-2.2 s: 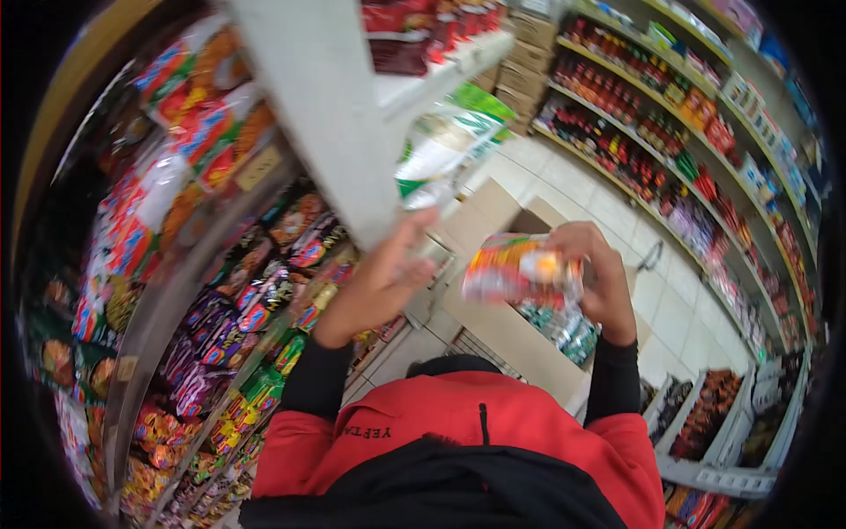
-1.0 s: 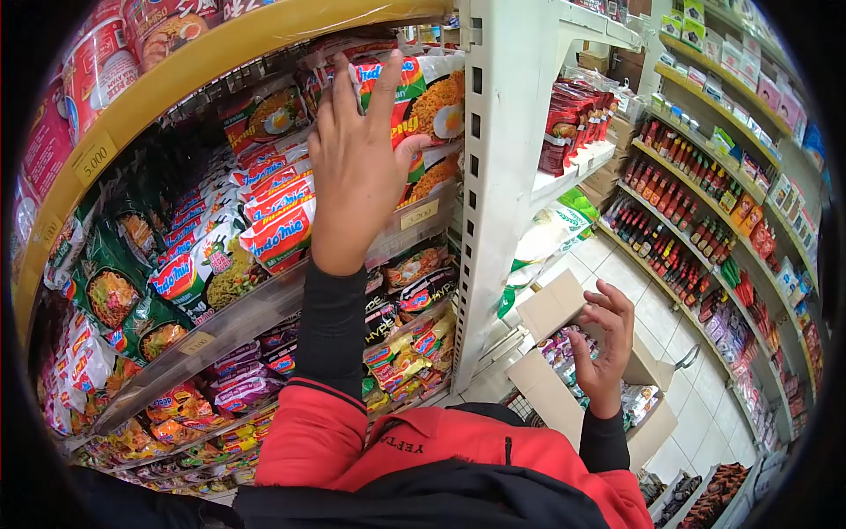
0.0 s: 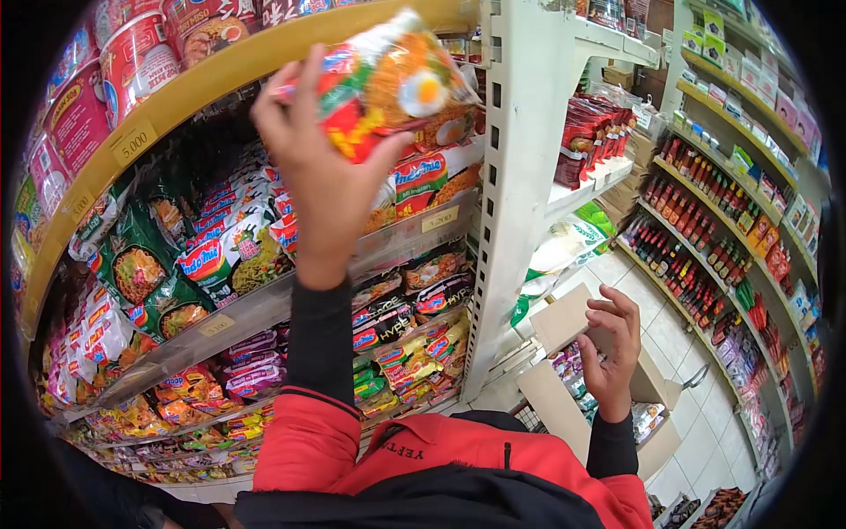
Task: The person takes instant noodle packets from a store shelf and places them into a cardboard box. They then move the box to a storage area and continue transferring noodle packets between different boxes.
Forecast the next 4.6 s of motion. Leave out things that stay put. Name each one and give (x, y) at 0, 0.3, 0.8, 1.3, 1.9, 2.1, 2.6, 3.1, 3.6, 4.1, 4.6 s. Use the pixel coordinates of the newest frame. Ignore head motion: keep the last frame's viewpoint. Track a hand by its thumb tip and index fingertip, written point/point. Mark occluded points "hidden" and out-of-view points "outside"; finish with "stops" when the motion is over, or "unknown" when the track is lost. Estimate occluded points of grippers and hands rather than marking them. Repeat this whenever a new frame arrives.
red and white Mi Goreng noodle packet: (381, 90) (291, 140) (288, 124) (247, 152) (296, 116) (296, 110) (298, 112) (299, 114) (301, 117) (301, 117) hidden
red and white Mi Goreng noodle packet: hidden hidden hidden hidden hidden hidden (639, 418) (658, 380) (573, 366) (381, 312) (263, 136)
left hand: (399, 129)/(328, 46) (298, 189)/(223, 125) (293, 165)/(230, 118) (245, 181)/(211, 130) (278, 142)/(278, 97) (277, 123)/(280, 90) (306, 199)/(308, 149) (609, 382)/(602, 378) (558, 380)/(543, 346) (368, 369)/(275, 298) (276, 307)/(220, 261)
right hand: (579, 335)/(589, 316) (458, 258)/(454, 198) (388, 148)/(399, 93) (393, 168)/(428, 112) (451, 308)/(451, 237) (549, 323)/(566, 270) (653, 411)/(663, 409) (668, 393)/(681, 371) (619, 390)/(623, 363) (429, 332)/(381, 256) (303, 119)/(288, 90)

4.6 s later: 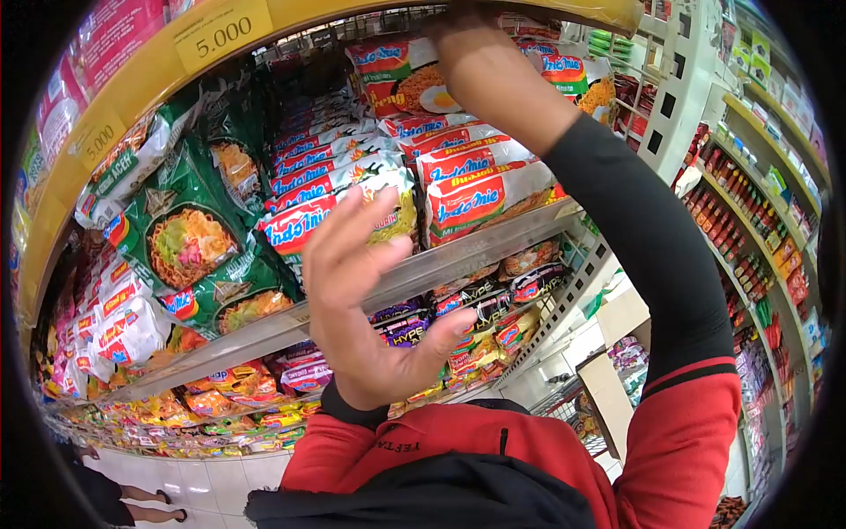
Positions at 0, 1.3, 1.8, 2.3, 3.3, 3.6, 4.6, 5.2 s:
red and white Mi Goreng noodle packet: (407, 77) hidden hidden (513, 96) hidden hidden hidden hidden
red and white Mi Goreng noodle packet: hidden (673, 421) (694, 379) (624, 357) (428, 73) (430, 78) hidden hidden
left hand: (483, 309)/(395, 239) (611, 410)/(618, 396) (640, 415)/(642, 401) (624, 368)/(617, 314) (410, 331)/(339, 303) (464, 364)/(407, 333) (615, 419)/(627, 403) (615, 420)/(627, 408)
right hand: (440, 70)/(423, 33) (681, 416)/(686, 417) (699, 394)/(717, 373) (686, 370)/(695, 354) (438, 53)/(391, 20) (446, 86)/(417, 40) (662, 409)/(666, 415) (652, 413)/(658, 417)

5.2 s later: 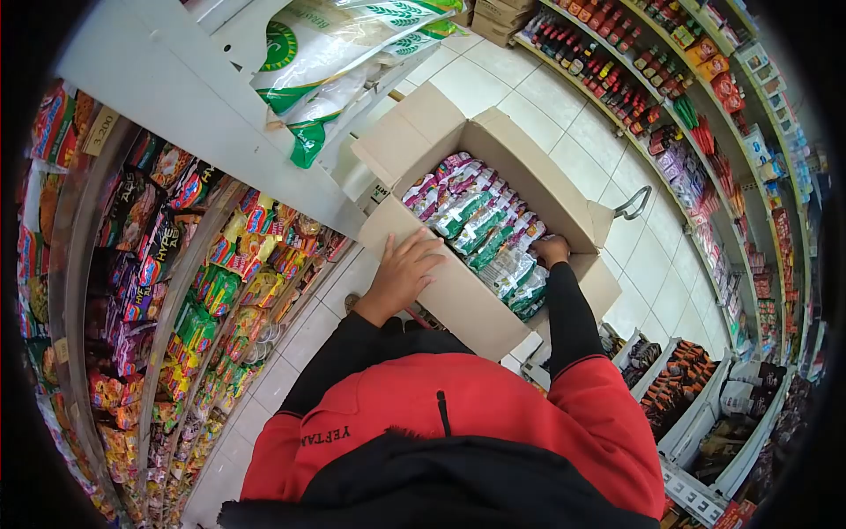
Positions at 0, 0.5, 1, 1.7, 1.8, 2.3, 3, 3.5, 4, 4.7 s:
red and white Mi Goreng noodle packet: (538, 249) (570, 208) (375, 220) hidden hidden hidden hidden hidden hidden hidden
red and white Mi Goreng noodle packet: hidden (551, 261) (551, 261) (551, 261) (551, 261) (551, 261) (551, 261) (544, 251) (538, 257) (552, 238)
green noodle packet: hidden (542, 298) (542, 298) (542, 298) (542, 298) (542, 298) (542, 298) (543, 288) (514, 214) (459, 174)
left hand: (430, 281)/(443, 263) (455, 287)/(460, 261) (359, 253)/(359, 203) unknown
right hand: (533, 242)/(545, 245) (585, 212)/(594, 207) (451, 279)/(415, 276) unknown

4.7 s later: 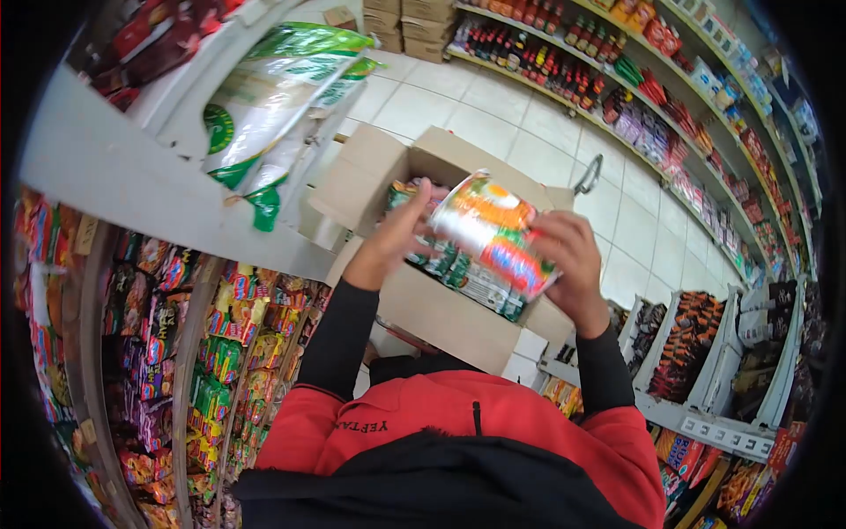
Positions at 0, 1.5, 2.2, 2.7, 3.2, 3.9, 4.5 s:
red and white Mi Goreng noodle packet: hidden hidden hidden (518, 237) (232, 309) hidden hidden

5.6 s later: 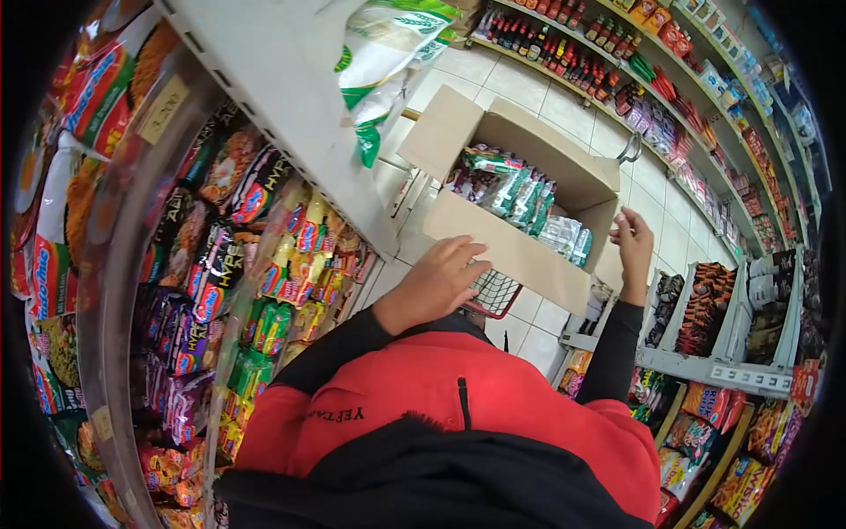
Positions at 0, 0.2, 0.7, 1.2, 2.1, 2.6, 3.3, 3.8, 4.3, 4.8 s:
purple Rendang noodle packet: hidden hidden (559, 210) (549, 201) (283, 400) (246, 432) (135, 396) (138, 396) (149, 396) (149, 396)
left hand: (472, 293)/(489, 264) (513, 289)/(529, 257) (580, 291)/(579, 257) (557, 287)/(558, 255) (277, 442)/(238, 395) (249, 465)/(247, 474) (209, 437)/(192, 446) (178, 402)/(147, 405) (185, 410)/(158, 401) (170, 412)/(155, 411)
right hand: (619, 216)/(619, 209) (576, 209)/(584, 205) (553, 200)/(564, 213) (539, 196)/(539, 196) (303, 383)/(277, 358) (247, 430)/(232, 390) (137, 398)/(112, 373) (142, 380)/(116, 351) (444, 249)/(438, 194) (570, 197)/(571, 191)

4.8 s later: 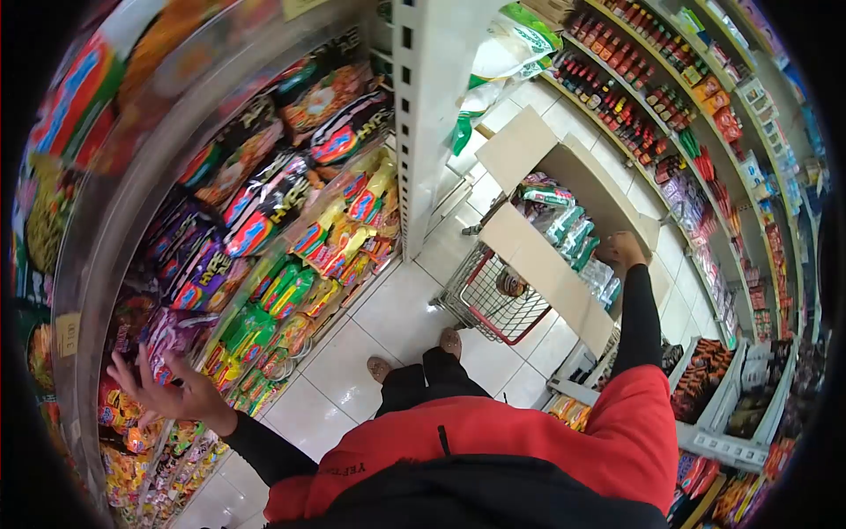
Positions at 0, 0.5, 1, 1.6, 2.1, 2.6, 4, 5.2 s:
purple Rendang noodle packet: hidden (589, 244) (659, 207) (227, 426) (126, 333) stops
purple Rendang noodle packet: hidden hidden hidden hidden hidden hidden (579, 224) (159, 370)
left hand: (157, 348)/(137, 341) (197, 356)/(174, 347) (298, 361)/(282, 340) (229, 443)/(190, 394) (170, 399)/(143, 400) (170, 356)/(139, 352) (485, 271)/(480, 255) (179, 419)/(133, 420)
right hand: (608, 245)/(610, 240) (582, 233)/(579, 237) (669, 232)/(675, 215) (255, 446)/(219, 382) (120, 324)/(109, 292) (126, 315)/(105, 272) (573, 216)/(573, 223) (178, 378)/(159, 335)

